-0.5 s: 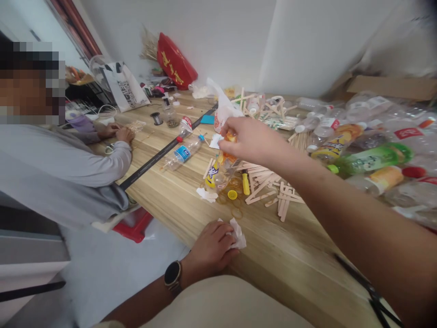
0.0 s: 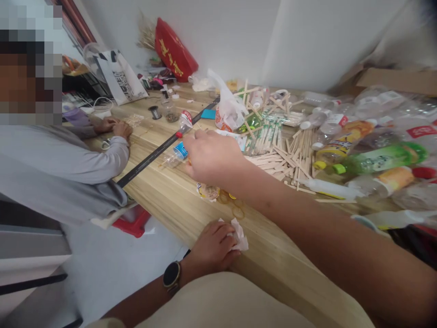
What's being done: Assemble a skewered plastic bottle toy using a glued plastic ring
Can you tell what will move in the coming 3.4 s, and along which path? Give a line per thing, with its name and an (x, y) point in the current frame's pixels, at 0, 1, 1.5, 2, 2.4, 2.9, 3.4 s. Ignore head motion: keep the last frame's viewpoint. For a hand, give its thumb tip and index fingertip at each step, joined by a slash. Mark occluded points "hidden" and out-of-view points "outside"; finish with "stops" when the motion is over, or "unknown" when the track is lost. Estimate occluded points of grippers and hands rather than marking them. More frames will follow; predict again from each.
iced tea plastic bottle: (210, 188) (295, 197) (274, 214) (274, 211) (260, 196) stops
black scissors: (397, 314) (397, 314) (397, 314) (383, 324) (332, 274) (313, 270) (314, 271)
crumpled white tissue: (238, 235) (220, 220) (215, 216) stops
left hand: (239, 251)/(235, 245) (234, 230)/(230, 211) (303, 221)/(290, 213) (281, 192)/(291, 208) (266, 182)/(271, 196) (261, 181)/(266, 191) (272, 184)/(270, 193)
right hand: (191, 159)/(188, 147) (352, 210)/(321, 210) (350, 295)/(335, 278) outside/(382, 304) (319, 272)/(314, 245) (315, 274)/(302, 245) (314, 276)/(303, 248)

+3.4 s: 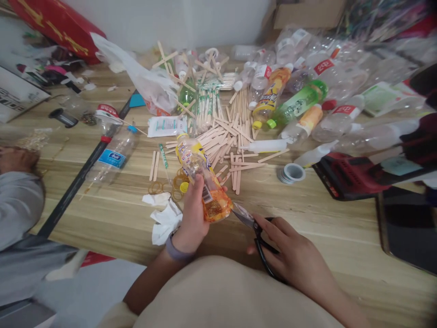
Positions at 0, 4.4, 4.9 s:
iced tea plastic bottle: (203, 179) (220, 190) (224, 195)
left hand: (201, 171)/(210, 176) (221, 194)/(215, 179) (236, 202)/(225, 196)
right hand: (261, 237)/(250, 216) (249, 234)/(246, 208) (251, 227)/(243, 207)

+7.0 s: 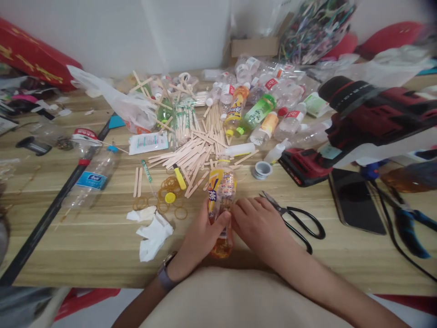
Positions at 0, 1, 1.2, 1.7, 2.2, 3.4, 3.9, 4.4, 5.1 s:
iced tea plastic bottle: (221, 206) (215, 218) (212, 223) (201, 222) (213, 218) (208, 207) (213, 207) stops
black scissors: (292, 219) (292, 219) (292, 219) (292, 219) (292, 219) (289, 221) (280, 232) (246, 225) (247, 224)
left hand: (227, 209)/(222, 197) (224, 218)/(221, 204) (214, 212)/(223, 213) (188, 202)/(217, 217) unknown
right hand: (235, 214)/(235, 221) (240, 196)/(246, 211) (248, 184)/(258, 197) (230, 202)/(236, 198) (221, 208)/(219, 207) (296, 228)/(287, 212) (275, 241)/(273, 205) (251, 229)/(242, 203) (254, 225)/(240, 208)

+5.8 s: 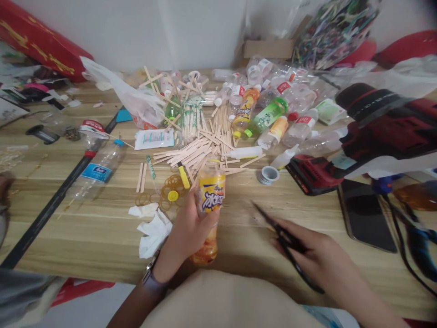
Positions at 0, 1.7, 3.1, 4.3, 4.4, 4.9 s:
iced tea plastic bottle: (208, 211) (253, 270) (238, 225) (206, 233) (204, 232) (201, 244)
black scissors: (287, 241) (310, 232) stops
piece of printed plastic label: hidden hidden hidden (269, 180) (269, 179) (232, 216)
left hand: (215, 208)/(209, 193) (214, 260)/(236, 234) (235, 235)/(221, 192) (206, 210)/(227, 216) (205, 210)/(228, 213) (204, 225)/(223, 227)

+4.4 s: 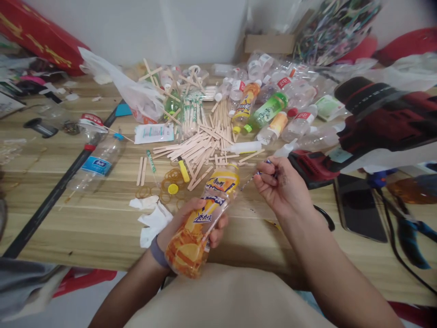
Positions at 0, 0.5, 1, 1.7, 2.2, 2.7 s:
iced tea plastic bottle: (204, 221) (202, 232) (202, 227) (198, 232) (192, 232) (210, 220)
piece of printed plastic label: (268, 171) (232, 206) (230, 211) (244, 227) (243, 205) (252, 198)
left hand: (205, 200)/(228, 204) (205, 214)/(222, 217) (225, 227)/(215, 179) (215, 241)/(222, 192) (198, 241)/(218, 219) (227, 227)/(220, 189)
right hand: (264, 158)/(275, 167) (225, 207)/(235, 220) (229, 212)/(253, 229) (238, 215)/(253, 234) (256, 201)/(268, 223) (274, 182)/(282, 205)

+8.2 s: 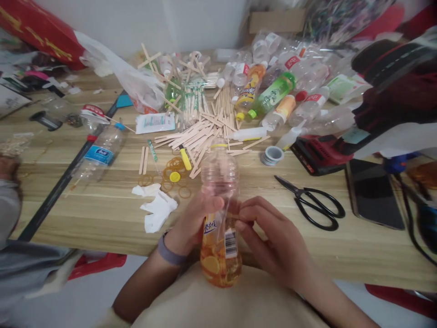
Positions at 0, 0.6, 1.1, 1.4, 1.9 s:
iced tea plastic bottle: (221, 219) (217, 209) (209, 193) (204, 193) (213, 194)
right hand: (241, 223)/(241, 235) (224, 225)/(235, 235) (221, 255)/(215, 265) (224, 252)/(228, 278) (252, 237)/(276, 275)

